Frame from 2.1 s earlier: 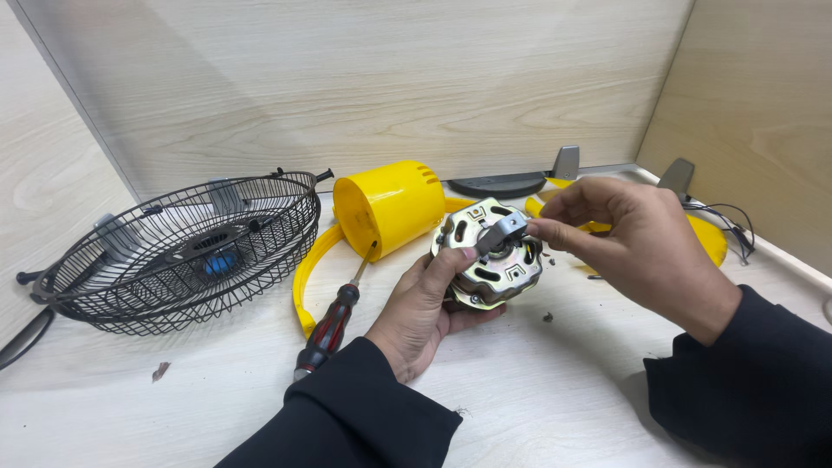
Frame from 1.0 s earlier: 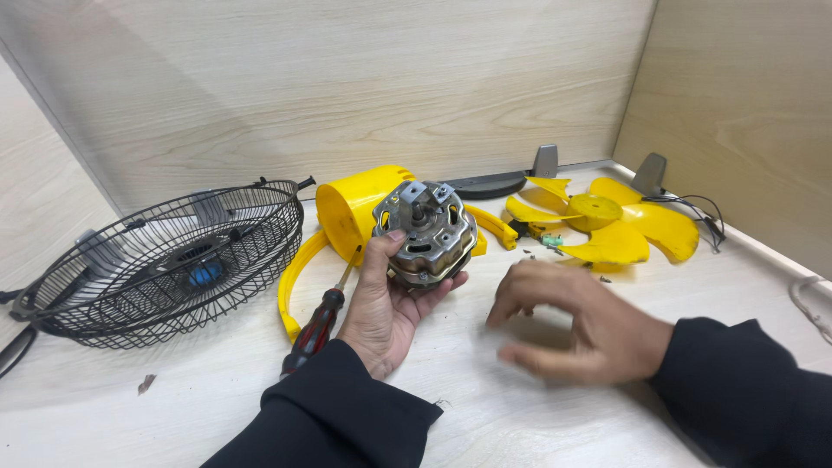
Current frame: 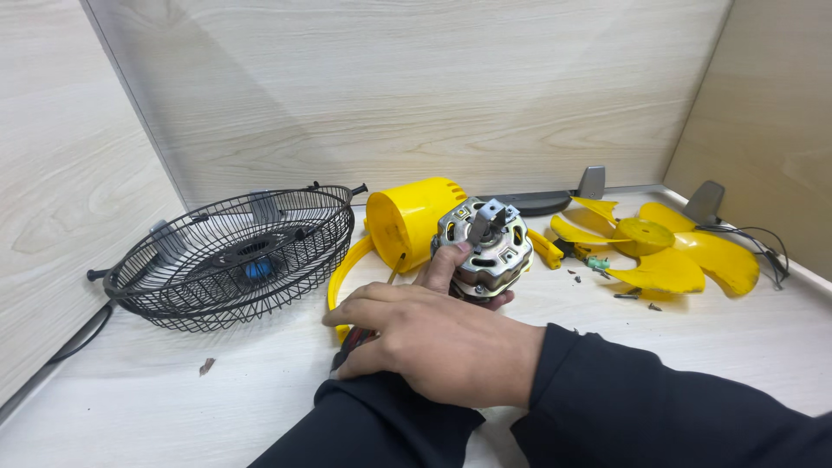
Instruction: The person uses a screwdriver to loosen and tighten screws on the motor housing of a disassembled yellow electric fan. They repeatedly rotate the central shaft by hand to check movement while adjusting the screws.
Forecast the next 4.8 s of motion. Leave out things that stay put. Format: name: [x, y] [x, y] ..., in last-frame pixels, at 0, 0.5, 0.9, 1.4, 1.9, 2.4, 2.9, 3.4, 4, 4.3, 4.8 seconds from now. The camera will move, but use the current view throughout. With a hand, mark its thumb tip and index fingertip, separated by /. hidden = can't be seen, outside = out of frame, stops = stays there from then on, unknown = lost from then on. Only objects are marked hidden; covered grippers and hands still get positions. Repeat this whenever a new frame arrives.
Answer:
metal fan motor with bracket: [484, 248] [495, 236] [495, 242] [501, 243] [472, 250] stops
red and black screwdriver: [356, 339] [347, 337] [352, 342] [298, 281] [690, 113] [717, 149] [695, 147] [703, 148] [722, 136] [713, 142] [691, 151]
left hand: [477, 242]/[494, 243] [480, 238]/[496, 240] [478, 244]/[490, 243] [477, 247]/[483, 241] [467, 249]/[457, 242] stops
right hand: [388, 365]/[345, 370] [356, 338]/[310, 345] [367, 345]/[324, 361] [312, 315]/[258, 264] [733, 94]/[810, 27] [746, 135]/[816, 58] [729, 136]/[800, 68] [733, 140]/[807, 63] [783, 107]/outside [760, 116]/[821, 66] [729, 128]/[789, 67]

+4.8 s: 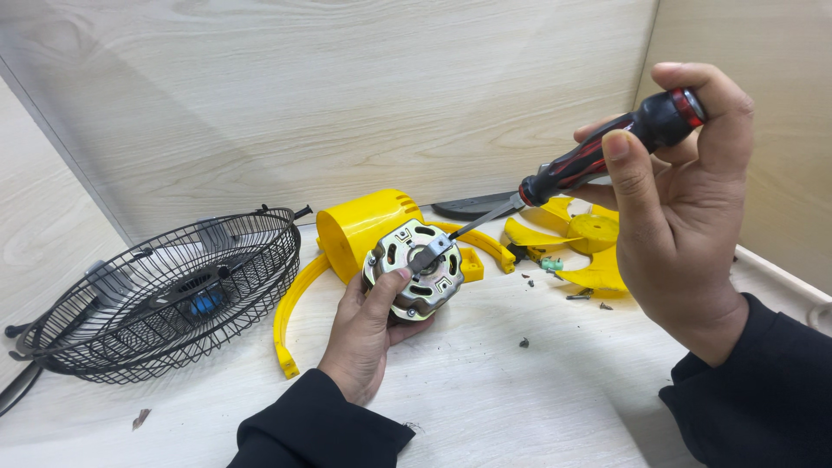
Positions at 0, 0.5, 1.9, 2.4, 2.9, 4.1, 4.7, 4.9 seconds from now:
red and black screwdriver: [577, 166] [564, 161] [549, 192] [544, 205] [550, 220] [582, 198] [582, 204] [586, 194]
right hand: [614, 140]/[659, 77] [627, 149]/[655, 51] [600, 166]/[623, 72] [588, 176]/[611, 92] [608, 195]/[615, 114] [640, 170]/[712, 90] [648, 198]/[700, 127] [640, 177]/[706, 112]

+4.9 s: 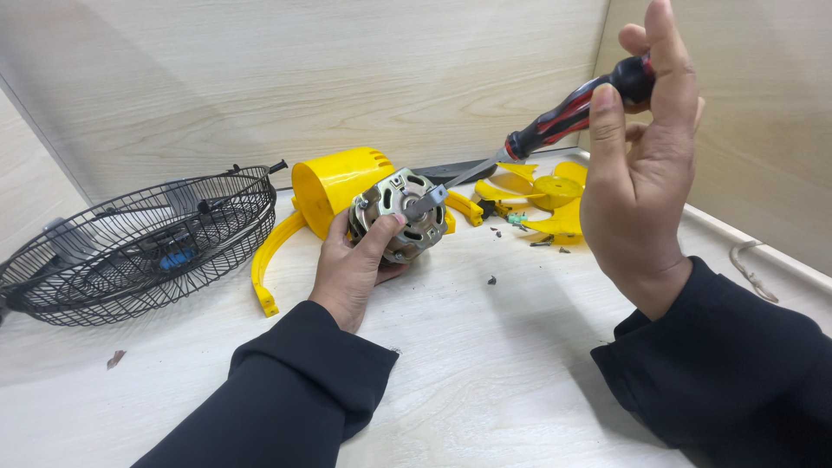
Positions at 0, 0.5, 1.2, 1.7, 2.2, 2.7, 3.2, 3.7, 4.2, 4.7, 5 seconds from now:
right hand: [602, 105]/[657, 40] [607, 102]/[646, 36] [583, 107]/[639, 36] [602, 120]/[656, 37] [588, 119]/[651, 23] [582, 89]/outside [619, 88]/[639, 6] [626, 85]/[646, 12] [620, 92]/[666, 11] [599, 105]/[644, 33] [598, 101]/[653, 5]

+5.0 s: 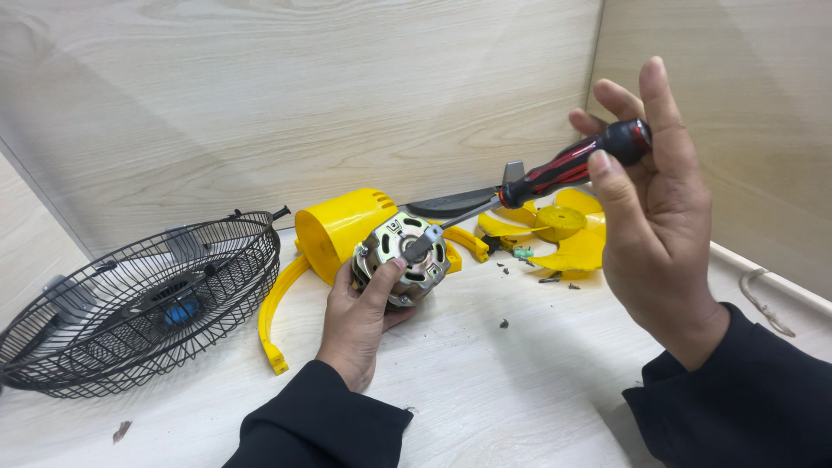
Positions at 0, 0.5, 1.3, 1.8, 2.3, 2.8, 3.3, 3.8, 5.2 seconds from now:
red and black screwdriver: [551, 175] [548, 178] [556, 174] [552, 173] [560, 173] [544, 178] [566, 176] [562, 185] [565, 197]
left hand: [398, 261]/[385, 252] [404, 264]/[386, 249] [408, 265]/[387, 246] [413, 265]/[389, 246] [411, 265]/[386, 246] [406, 264]/[387, 249] [414, 273]/[389, 249] [417, 273]/[389, 249] [410, 268]/[385, 249]
right hand: [604, 162]/[652, 70] [599, 162]/[633, 76] [586, 161]/[618, 85] [588, 168]/[647, 69] [597, 168]/[656, 68] [567, 172]/[601, 109] [613, 151]/[649, 75] [597, 159]/[642, 103] [577, 172]/[630, 140]

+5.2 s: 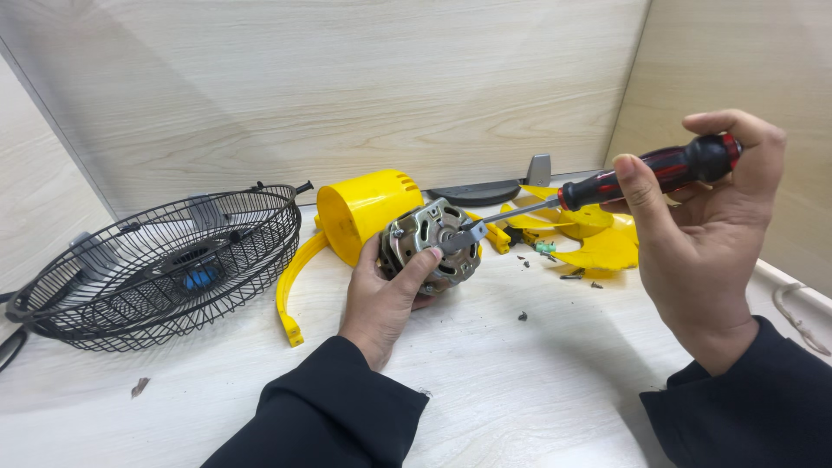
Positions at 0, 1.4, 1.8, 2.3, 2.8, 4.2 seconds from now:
red and black screwdriver: [611, 186] [558, 303] stops
small dark screw: hidden hidden [530, 264] [516, 266] [506, 230] [437, 259]
left hand: [437, 252]/[409, 232] [426, 243]/[411, 237] [429, 241]/[414, 238] [421, 234]/[416, 234] [409, 236]/[413, 234] [416, 244]/[419, 238]
right hand: [624, 161]/[688, 130] [552, 258]/[574, 259] [542, 266]/[548, 251] [519, 270]/[521, 263] [515, 236]/[512, 220] [455, 286]/[439, 256]

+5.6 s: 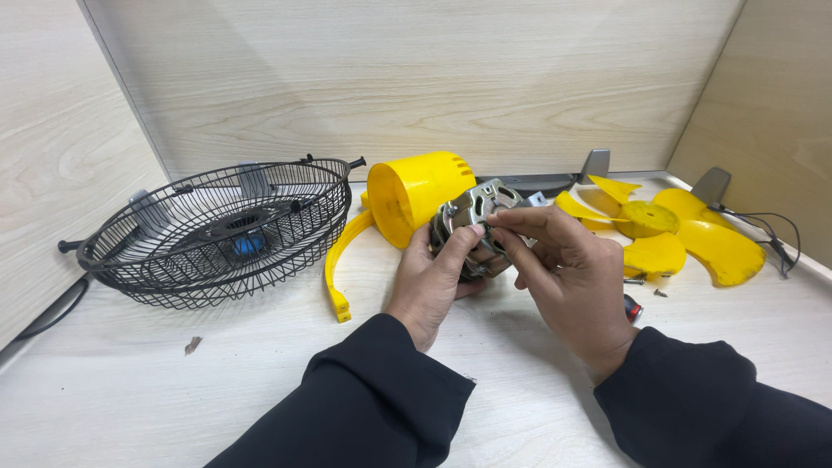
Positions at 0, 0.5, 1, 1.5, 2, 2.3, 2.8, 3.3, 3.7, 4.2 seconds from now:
small dark screw: [489, 224] [487, 223] [489, 223] [490, 223] [491, 227] [492, 225] [493, 228] [494, 231] [485, 236] [534, 271]
left hand: [474, 227]/[466, 220] [476, 228]/[467, 222] [478, 227]/[465, 221] [477, 227]/[464, 221] [477, 227]/[466, 221] [478, 226]/[466, 221] [479, 227]/[465, 222] [482, 228]/[467, 223] [477, 225]/[468, 226] [485, 240]/[454, 218]
right hand: [500, 237]/[498, 216] [500, 238]/[497, 219] [498, 240]/[496, 218] [499, 238]/[497, 217] [502, 240]/[509, 210] [502, 239]/[507, 201] [503, 236]/[527, 214] [503, 237]/[542, 222] [496, 243]/[536, 224] [545, 268]/[547, 262]

